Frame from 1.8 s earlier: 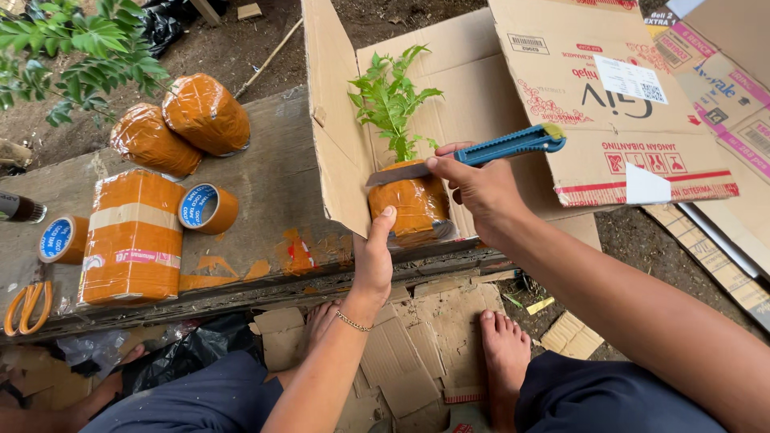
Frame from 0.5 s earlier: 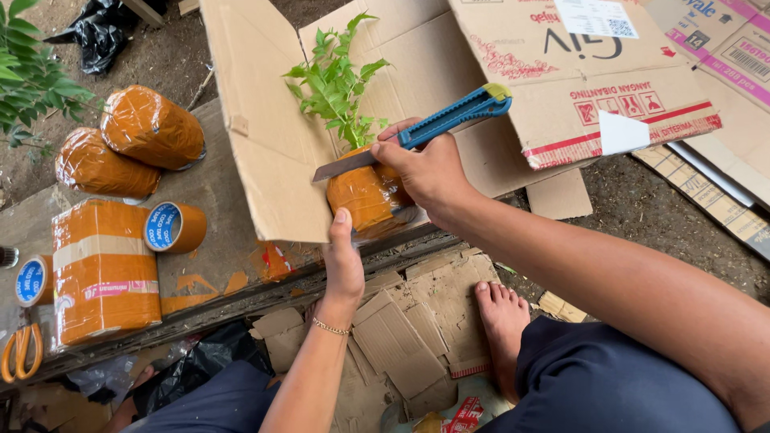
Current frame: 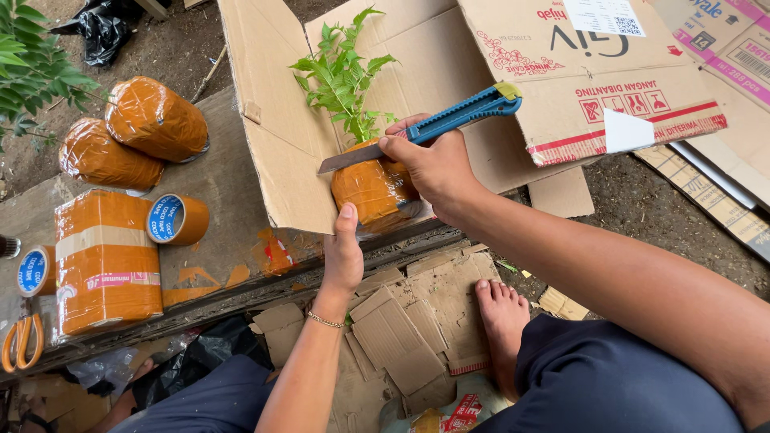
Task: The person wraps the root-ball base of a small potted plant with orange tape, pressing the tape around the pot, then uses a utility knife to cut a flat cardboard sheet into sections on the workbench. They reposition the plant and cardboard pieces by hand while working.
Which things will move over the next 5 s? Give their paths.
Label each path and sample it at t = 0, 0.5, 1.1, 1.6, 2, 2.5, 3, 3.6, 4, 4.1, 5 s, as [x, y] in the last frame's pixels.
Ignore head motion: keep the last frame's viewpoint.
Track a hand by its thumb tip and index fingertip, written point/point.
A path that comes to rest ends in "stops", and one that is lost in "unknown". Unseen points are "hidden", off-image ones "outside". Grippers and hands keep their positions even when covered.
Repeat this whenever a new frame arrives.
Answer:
blue utility knife: [427, 129] [426, 129] [422, 126] [420, 128] [421, 126] [419, 122] [418, 126] [415, 124] [416, 125] [416, 125] [410, 128]
left hand: [345, 213]/[357, 208] [343, 209]/[351, 188] [343, 209]/[353, 188] [343, 210]/[349, 190] [343, 209]/[354, 191] [344, 210]/[356, 195] [339, 209]/[353, 195] [339, 209]/[351, 193] stops
right hand: [384, 143]/[389, 138] [379, 142]/[387, 134] [376, 144]/[382, 135] [376, 144]/[382, 134] [376, 145]/[382, 135] [376, 142]/[380, 134] [375, 143]/[381, 138] [374, 144]/[378, 139] [373, 144]/[379, 140] [373, 145]/[379, 140] [366, 147]/[371, 143]

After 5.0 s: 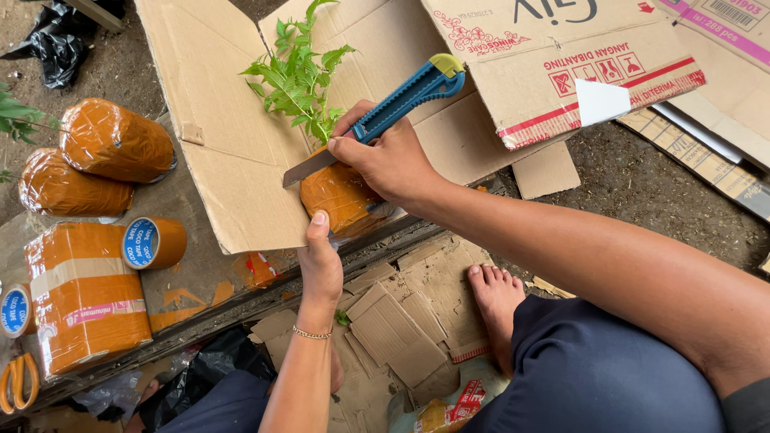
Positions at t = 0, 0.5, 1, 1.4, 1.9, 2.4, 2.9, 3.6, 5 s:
blue utility knife: [378, 121] [421, 95] [358, 140] [245, 202] [204, 166] [259, 141] [258, 147] [338, 52] [433, 98]
small light-green plant in orange-taped pot: [337, 184] [331, 161] [331, 161] [331, 161] [331, 161] [331, 161] [331, 161] [331, 161] [291, 143]
flattened cardboard box with Giv print: [381, 77] [376, 76] [339, 99] stops
left hand: [319, 215]/[325, 197] [290, 231]/[306, 202] [312, 255]/[336, 251] [159, 182]/[214, 158] [77, 136]/[191, 110] [191, 148]/[301, 172] [147, 155]/[282, 108] [295, 137]/[278, 145] [295, 150]/[272, 141]
right hand: [334, 146]/[339, 141] [370, 100]/[379, 93] [343, 169]/[302, 101] [206, 231]/[171, 174] [214, 174]/[209, 193] [270, 110]/[290, 182] [269, 135]/[284, 175] [330, 55]/[324, 75] [418, 96]/[436, 111]

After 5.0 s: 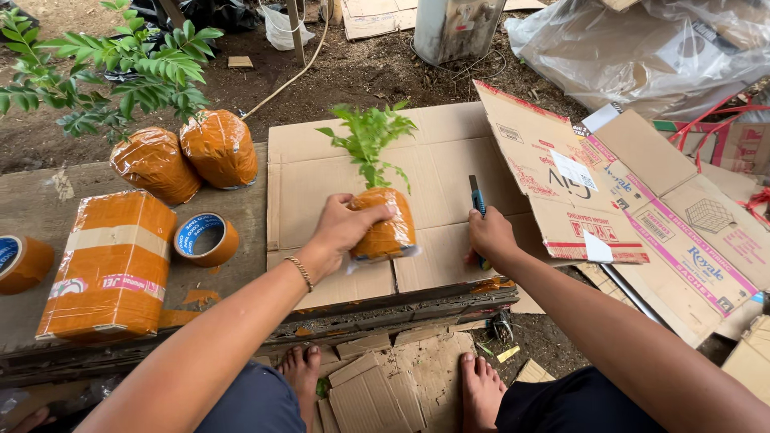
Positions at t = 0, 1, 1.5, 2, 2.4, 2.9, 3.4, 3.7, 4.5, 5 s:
blue utility knife: [480, 214] [467, 241] [479, 269] [470, 272] [468, 262] [468, 265] [472, 275] [474, 286] [517, 343] [519, 255]
small light-green plant in orange-taped pot: [380, 206] [328, 216] stops
left hand: [391, 211]/[354, 199] [334, 205]/[284, 171] [414, 304]/[425, 247] [408, 301]/[425, 247] [407, 303]/[427, 246] [411, 304]/[427, 244] [411, 302]/[427, 245] [411, 302]/[427, 244] [408, 299]/[424, 245] [429, 291]/[421, 250]
right hand: [472, 209]/[477, 224] [459, 242]/[467, 228] [479, 277]/[475, 248] [472, 284]/[470, 259] [478, 275]/[479, 276] [479, 276]/[475, 277] [484, 286]/[472, 290] [486, 297]/[474, 297] [518, 347]/[497, 332] [523, 262]/[517, 236]

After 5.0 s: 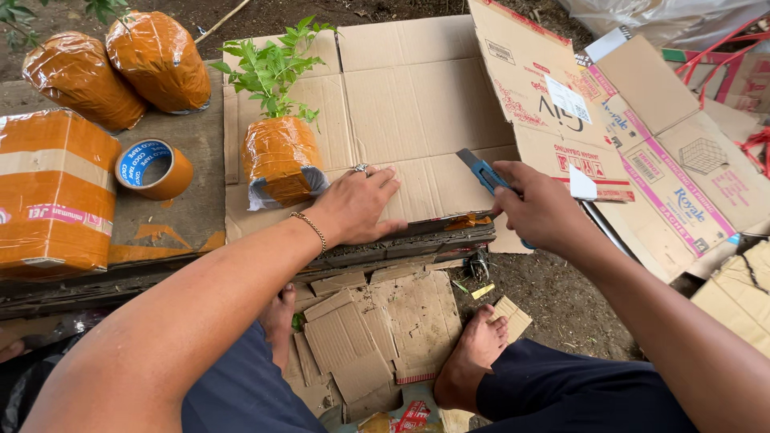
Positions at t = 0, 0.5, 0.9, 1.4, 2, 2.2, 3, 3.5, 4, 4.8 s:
blue utility knife: [494, 188] [452, 160] [434, 111] [418, 98] [414, 94] [414, 94] [416, 73] [413, 61] [415, 67] [417, 79]
left hand: [400, 226]/[393, 184] [379, 206]/[393, 171] [399, 252]/[393, 171] [390, 254]/[394, 173] [390, 254]/[394, 173] [391, 254]/[394, 174] [384, 252]/[394, 172] [372, 249]/[396, 174] [369, 242]/[398, 172] [372, 241]/[401, 169]
right hand: [498, 194]/[495, 167] [457, 166]/[455, 149] [435, 118]/[436, 101] [420, 102]/[421, 86] [418, 100]/[420, 85] [419, 100]/[420, 87] [434, 76]/[433, 83] [429, 50]/[429, 64] [444, 71]/[442, 80] [436, 82]/[435, 95]

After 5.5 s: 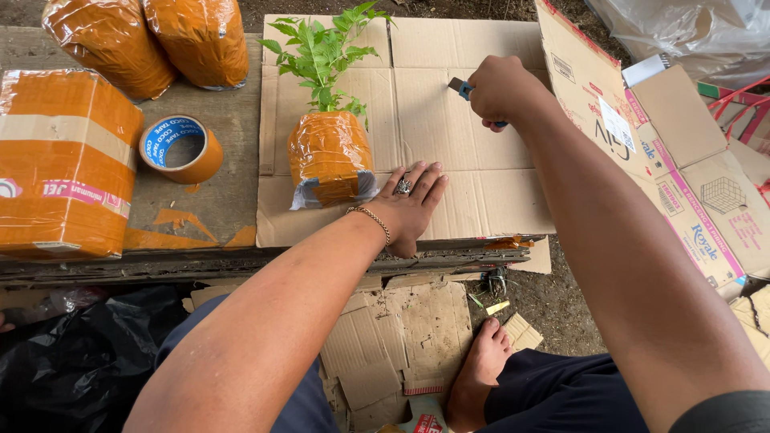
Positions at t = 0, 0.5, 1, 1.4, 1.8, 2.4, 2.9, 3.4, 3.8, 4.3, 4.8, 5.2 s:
blue utility knife: [472, 96] [471, 104] [477, 119] [479, 129] [481, 144] [488, 179] [487, 185] [492, 194] [497, 204] [525, 217] [503, 75] [460, 58]
right hand: [487, 98]/[480, 112] [492, 117]/[489, 127] [492, 117]/[478, 124] [493, 129]/[476, 126] [494, 143]/[478, 143] [495, 181]/[485, 175] [498, 191]/[482, 186] [502, 199]/[490, 188] [507, 211]/[495, 197] [535, 213]/[514, 205] [504, 76]/[501, 52] [464, 62]/[465, 41]

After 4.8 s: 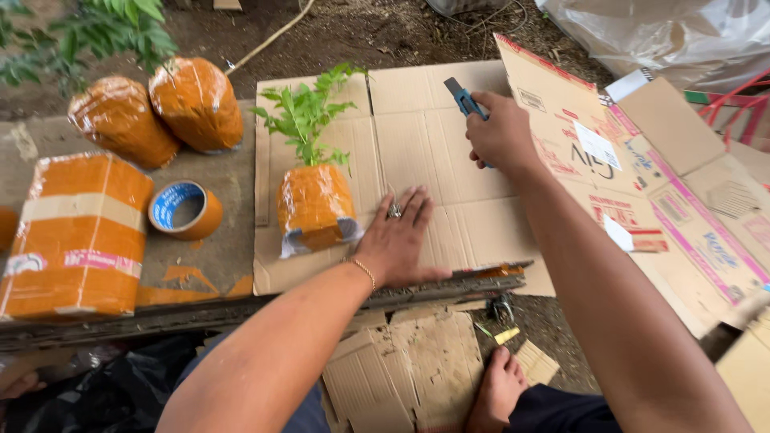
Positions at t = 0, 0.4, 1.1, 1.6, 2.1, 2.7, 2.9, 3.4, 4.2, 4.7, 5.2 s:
blue utility knife: [473, 114] [438, 100] [441, 101] [439, 99] [435, 98] [431, 86] [429, 81] [436, 94] [436, 95] [436, 95] [432, 85]
right hand: [473, 116]/[469, 94] [441, 104]/[441, 84] [444, 99]/[437, 90] [444, 98]/[438, 91] [440, 98]/[434, 88] [435, 88]/[431, 84] [433, 83]/[431, 90] [440, 86]/[432, 82] [441, 94]/[435, 86] [440, 93]/[433, 84] [436, 86]/[433, 80]

